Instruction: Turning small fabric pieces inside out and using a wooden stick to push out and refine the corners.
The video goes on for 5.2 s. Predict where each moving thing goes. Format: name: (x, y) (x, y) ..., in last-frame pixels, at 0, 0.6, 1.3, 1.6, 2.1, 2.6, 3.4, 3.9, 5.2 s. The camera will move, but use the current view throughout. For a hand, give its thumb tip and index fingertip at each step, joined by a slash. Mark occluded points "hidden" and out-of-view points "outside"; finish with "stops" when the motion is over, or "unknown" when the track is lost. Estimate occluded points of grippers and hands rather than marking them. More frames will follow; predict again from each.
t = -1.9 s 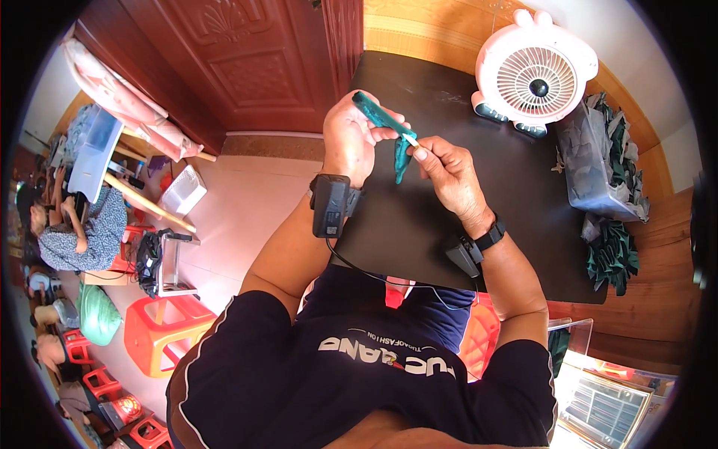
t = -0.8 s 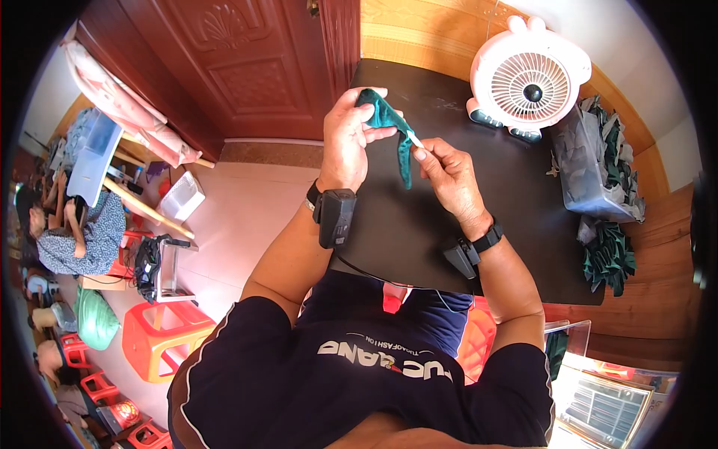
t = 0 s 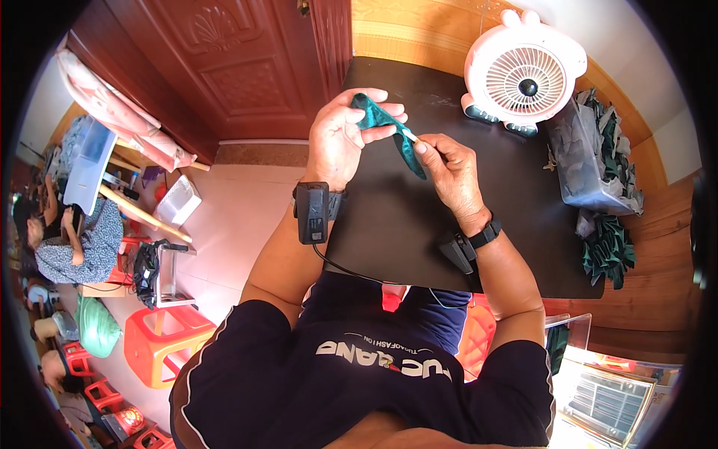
green velvet fabric piece: (390, 125) (393, 124) (394, 128) (393, 129) (393, 130) (387, 134) (385, 137) (387, 132) (388, 140)
thin wooden stick: (414, 139) (413, 139) (414, 139) (410, 140) (412, 141) (405, 147) stops
left hand: (354, 109)/(381, 93) (352, 99)/(384, 93) (354, 104)/(363, 80) (352, 110)/(368, 99) (353, 111)/(368, 94) (355, 110)/(367, 110) (357, 120)/(366, 114) (357, 117)/(366, 112) (363, 125)/(375, 124)
right hand: (417, 146)/(416, 144) (416, 144)/(414, 150) (417, 147)/(419, 149) (414, 147)/(417, 150) (415, 148)/(417, 151) (408, 152)/(409, 161) stops

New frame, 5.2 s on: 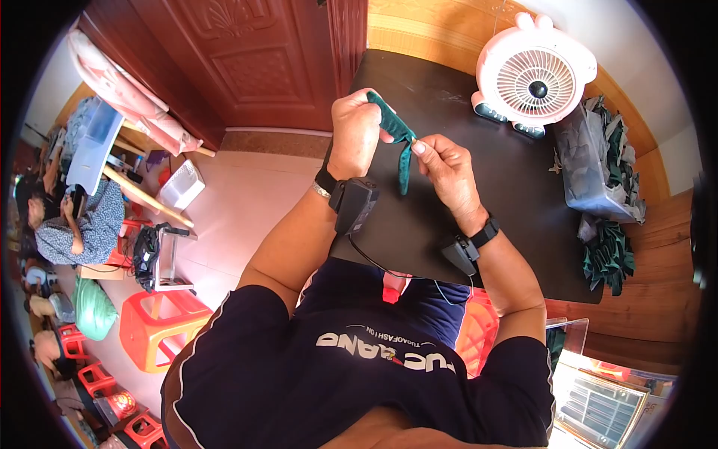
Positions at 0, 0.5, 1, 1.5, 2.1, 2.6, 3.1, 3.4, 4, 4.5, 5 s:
green velvet fabric piece: (399, 131) (405, 121) (400, 131) (404, 127) (435, 106) (414, 124) (404, 122) (419, 111) (415, 123) stops
thin wooden stick: (415, 141) (423, 138) (414, 143) (420, 136) (454, 119) (432, 129) (428, 129) (442, 120) (435, 129) stops
left hand: (376, 114)/(388, 115) (375, 96)/(392, 97) (374, 107)/(389, 109) (378, 110)/(391, 110) (399, 106)/(401, 123) (381, 86)/(395, 95) (383, 91)/(395, 96) (395, 102)/(400, 102) (394, 100)/(400, 107) (388, 93)/(395, 92) (402, 101)/(401, 120)
right hand: (416, 145)/(417, 154) (420, 143)/(421, 148) (422, 142)/(415, 159) (422, 141)/(424, 142) (454, 118)/(447, 133) (434, 131)/(431, 147) (428, 136)/(430, 140) (439, 130)/(441, 133) (435, 132)/(433, 143) stops

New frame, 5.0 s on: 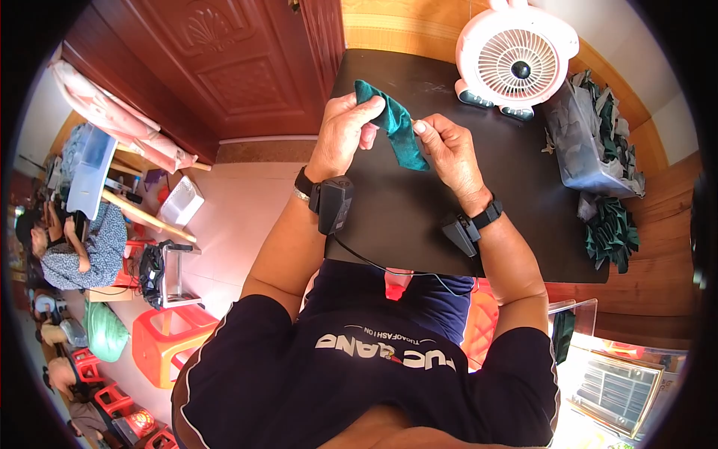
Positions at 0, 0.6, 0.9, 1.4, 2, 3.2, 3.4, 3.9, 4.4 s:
green velvet fabric piece: (395, 121) (399, 122) (390, 115) (378, 110) (393, 124) (381, 169) (377, 170) (377, 193) (372, 204)
thin wooden stick: (414, 121) (418, 121) (421, 118) (449, 125) stops
left hand: (380, 98)/(381, 116) (387, 102)/(392, 120) (365, 88)/(366, 108) (373, 99)/(377, 108) (373, 102)/(381, 108) (349, 236)/(352, 187) unknown
right hand: (415, 126)/(416, 137) (420, 124)/(424, 131) (426, 121)/(430, 134) (444, 127)/(450, 124) (411, 142)/(405, 134) (363, 215)/(372, 161) (391, 196)/(402, 148) (399, 222)/(412, 172) (374, 249)/(389, 197)

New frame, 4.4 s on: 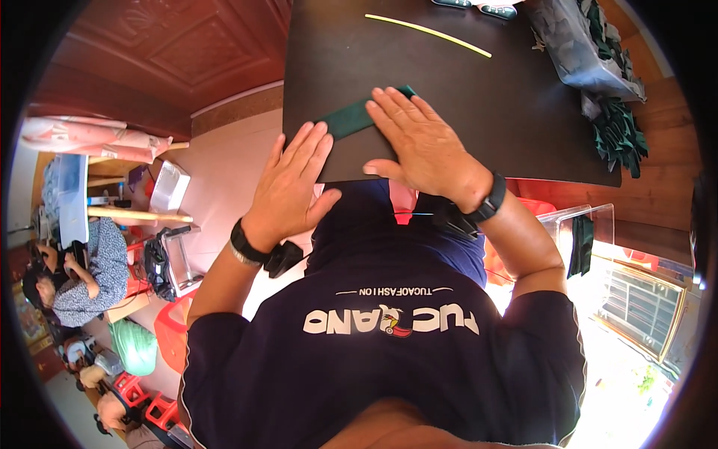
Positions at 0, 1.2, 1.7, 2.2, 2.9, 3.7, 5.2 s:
green velvet fabric piece: (359, 114) (363, 136) (354, 144) (403, 146) (334, 56) (405, 132) (350, 86)
left hand: (333, 192)/(328, 139) (405, 178)/(418, 141) (389, 178)/(407, 147) (401, 152)/(414, 142) (256, 6)/outside (395, 139)/(401, 125) (334, 77)/(365, 72)
right hand: (372, 164)/(377, 104) (428, 170)/(432, 160) (433, 181)/(431, 153) (416, 167)/(421, 138) (385, 125)/(380, 125) (411, 152)/(415, 136) (391, 129)/(395, 118)

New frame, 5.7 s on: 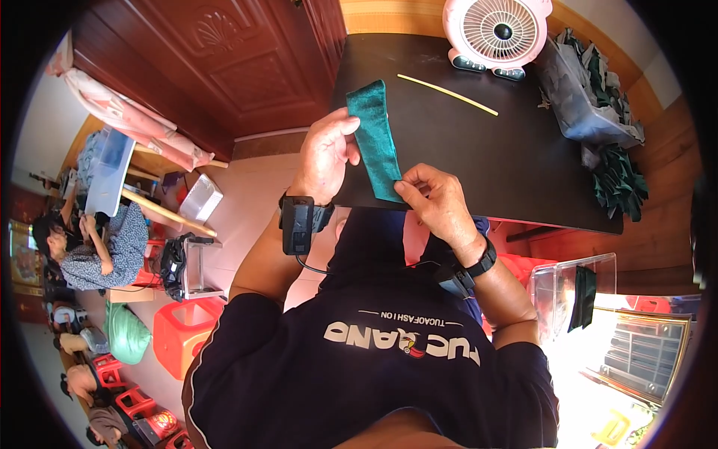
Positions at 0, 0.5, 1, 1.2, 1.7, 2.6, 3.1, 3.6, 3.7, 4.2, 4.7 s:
green velvet fabric piece: (376, 140) (380, 154) (380, 146) (380, 148) (386, 148) (405, 139) (412, 166) (403, 166) (403, 167) (380, 157) (573, 253)
left hand: (349, 120)/(370, 109) (353, 126)/(377, 118) (366, 141)/(387, 136) (369, 141)/(390, 135) (378, 139)/(394, 142) (394, 166)/(405, 164) (360, 165)/(361, 167) (368, 221)/(374, 170) (363, 224)/(369, 174) (344, 207)/(360, 174) (323, 169)/(338, 153)
right hand: (401, 184)/(407, 189) (404, 194)/(411, 194) (391, 152)/(406, 132) (394, 146)/(403, 137) (398, 145)/(407, 139) (426, 108)/(430, 101) (465, 147)/(471, 137) (413, 211)/(425, 159) (422, 209)/(436, 159) (430, 160)/(439, 153) (605, 270)/(611, 255)

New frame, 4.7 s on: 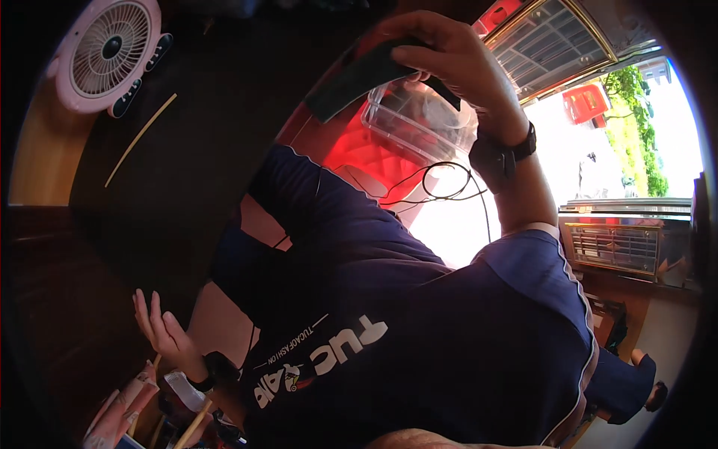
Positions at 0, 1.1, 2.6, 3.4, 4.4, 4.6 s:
green velvet fabric piece: (365, 74) (426, 74) hidden hidden hidden hidden
grey inside-out fabric piece: hidden hidden hidden outside (107, 195) (130, 188)
left hand: (161, 317)/(152, 294) (157, 330)/(149, 315) (156, 337)/(147, 326) (125, 339)/(114, 325) (93, 205)/(95, 198) (92, 213)/(96, 206)
right hand: (403, 50)/(391, 31) (462, 69)/(470, 75) outside unknown

